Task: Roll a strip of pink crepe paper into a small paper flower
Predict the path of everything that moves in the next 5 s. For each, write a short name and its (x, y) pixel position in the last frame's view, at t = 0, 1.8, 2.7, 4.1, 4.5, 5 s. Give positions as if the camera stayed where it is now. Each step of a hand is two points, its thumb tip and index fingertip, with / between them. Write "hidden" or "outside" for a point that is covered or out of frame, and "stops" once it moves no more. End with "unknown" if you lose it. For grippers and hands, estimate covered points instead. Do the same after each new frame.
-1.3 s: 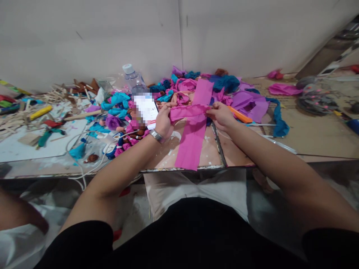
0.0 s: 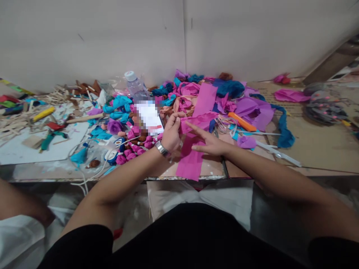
pink crepe paper strip: (195, 124) (197, 119) (195, 119) (196, 130) (196, 133) (197, 134)
right hand: (191, 150)/(185, 124) (203, 124)/(199, 121) (217, 110)/(221, 104) (198, 129)/(202, 125) (195, 134)/(201, 129) (195, 136)/(202, 131)

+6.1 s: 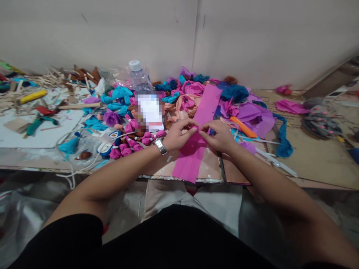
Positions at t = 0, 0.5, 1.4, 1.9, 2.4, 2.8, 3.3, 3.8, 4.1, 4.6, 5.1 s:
pink crepe paper strip: (196, 134) (197, 135) (198, 138) (198, 138) (199, 136) (202, 131) (203, 132) (201, 138) (201, 138) (199, 140) (196, 135)
left hand: (199, 129)/(199, 127) (200, 131)/(200, 130) (200, 132)/(199, 130) (197, 129)/(198, 127) (199, 129)/(199, 124) (197, 124)/(191, 128) (196, 123)/(191, 127) (199, 132)/(198, 128) (199, 130)/(195, 131) (201, 132)/(194, 130) (196, 125)/(196, 126)
right hand: (199, 133)/(200, 133) (202, 133)/(202, 134) (200, 133)/(203, 133) (197, 135)/(201, 130) (198, 134)/(198, 128) (205, 125)/(207, 120) (207, 123)/(209, 121) (198, 135)/(200, 130) (199, 133)/(201, 129) (198, 136)/(198, 131) (198, 133)/(199, 131)

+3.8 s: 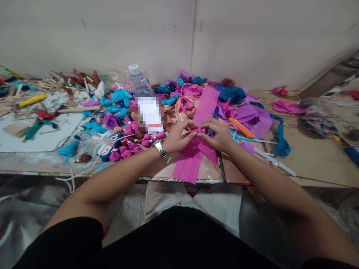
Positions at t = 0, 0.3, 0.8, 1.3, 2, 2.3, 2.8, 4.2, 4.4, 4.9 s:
pink crepe paper strip: (200, 139) (200, 139) (198, 141) (195, 136) stops
left hand: (198, 133)/(197, 129) (198, 131)/(194, 132) (200, 133)/(193, 132) (194, 126)/(195, 127) (197, 130)/(198, 125) (195, 129)/(197, 122) (198, 135)/(198, 128) (195, 128)/(196, 125) (196, 130)/(196, 126) (198, 132)/(194, 124)

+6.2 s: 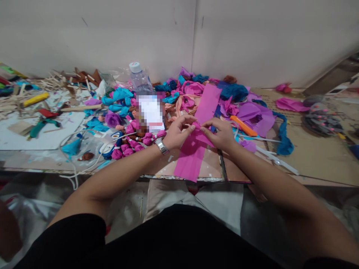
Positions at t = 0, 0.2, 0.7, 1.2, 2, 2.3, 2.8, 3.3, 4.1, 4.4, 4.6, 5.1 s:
left hand: (198, 126)/(196, 121) (197, 127)/(197, 122) (197, 128)/(196, 117) (192, 118)/(187, 123) (194, 120)/(189, 124) (193, 119)/(190, 124) (194, 120)/(190, 126) (201, 131)/(199, 124) (196, 125)/(197, 122) (195, 124)/(197, 122) (196, 124)/(197, 123) (198, 127)/(199, 123)
right hand: (200, 128)/(201, 129) (199, 129)/(201, 130) (198, 132)/(198, 124) (202, 129)/(200, 123) (204, 125)/(203, 119) (205, 125)/(204, 119) (205, 124)/(202, 118) (198, 134)/(195, 126) (199, 131)/(200, 129) stops

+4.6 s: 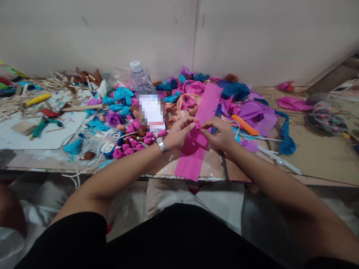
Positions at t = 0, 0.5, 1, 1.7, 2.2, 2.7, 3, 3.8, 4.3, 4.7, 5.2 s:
left hand: (197, 123)/(198, 122) (199, 126)/(200, 122) (199, 125)/(198, 120) (198, 125)/(199, 122) (201, 130)/(201, 124) (198, 125)/(196, 120) (197, 127)/(198, 123) (199, 127)/(200, 125) (195, 120)/(194, 119) (194, 120)/(194, 119) (199, 126)/(198, 124)
right hand: (200, 130)/(201, 130) (201, 130)/(203, 131) (201, 130)/(201, 128) (201, 128)/(203, 130) (201, 128)/(202, 130) (201, 129)/(201, 128) (200, 130)/(201, 131) (200, 129)/(202, 127) (195, 138)/(203, 139) (201, 130)/(207, 137) (201, 129)/(203, 124)

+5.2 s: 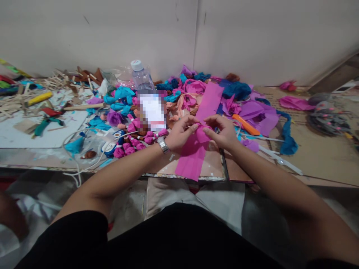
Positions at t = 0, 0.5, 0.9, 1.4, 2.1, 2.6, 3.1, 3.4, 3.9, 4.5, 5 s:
pink crepe paper strip: (202, 132) (201, 134) (201, 134) (201, 134) (196, 137) (200, 127) (200, 126) (199, 128) stops
left hand: (200, 125)/(199, 123) (201, 128)/(201, 126) (200, 127)/(201, 126) (200, 128)/(200, 127) (199, 126)/(197, 122) (195, 126)/(192, 121) (199, 123)/(189, 125) (202, 137)/(202, 125) (202, 134)/(202, 129) stops
right hand: (202, 129)/(204, 124) (201, 128)/(203, 130) (201, 128)/(202, 129) (199, 130)/(201, 127) (199, 136)/(196, 128) (205, 122)/(206, 121) (203, 123)/(206, 120) (197, 132)/(200, 125) (197, 137)/(201, 125) (196, 137)/(204, 133) (198, 133)/(203, 132)

